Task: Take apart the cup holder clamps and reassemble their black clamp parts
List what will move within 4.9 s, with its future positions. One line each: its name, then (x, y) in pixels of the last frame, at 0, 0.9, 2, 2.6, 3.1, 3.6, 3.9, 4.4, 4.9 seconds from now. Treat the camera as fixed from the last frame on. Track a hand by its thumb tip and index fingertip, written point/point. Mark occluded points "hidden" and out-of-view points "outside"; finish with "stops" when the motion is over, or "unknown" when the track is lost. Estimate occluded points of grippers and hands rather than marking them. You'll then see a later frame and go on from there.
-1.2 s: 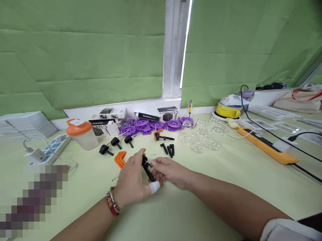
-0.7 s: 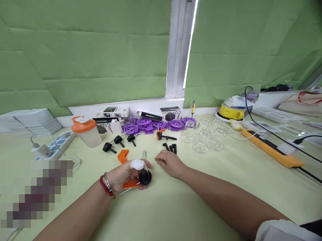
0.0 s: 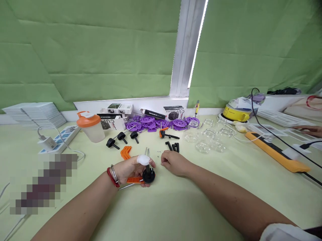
left hand: (150, 161)/(155, 166) (150, 163)/(152, 173) (151, 166)/(152, 171) (150, 164)/(154, 169) (150, 165)/(154, 169) stops
right hand: (163, 163)/(164, 165) (153, 172)/(153, 167) (151, 176)/(153, 169) (152, 180)/(152, 168) (151, 178)/(156, 170) (151, 177)/(155, 169) (151, 176)/(156, 170) (151, 177)/(155, 170) (151, 178)/(152, 171)

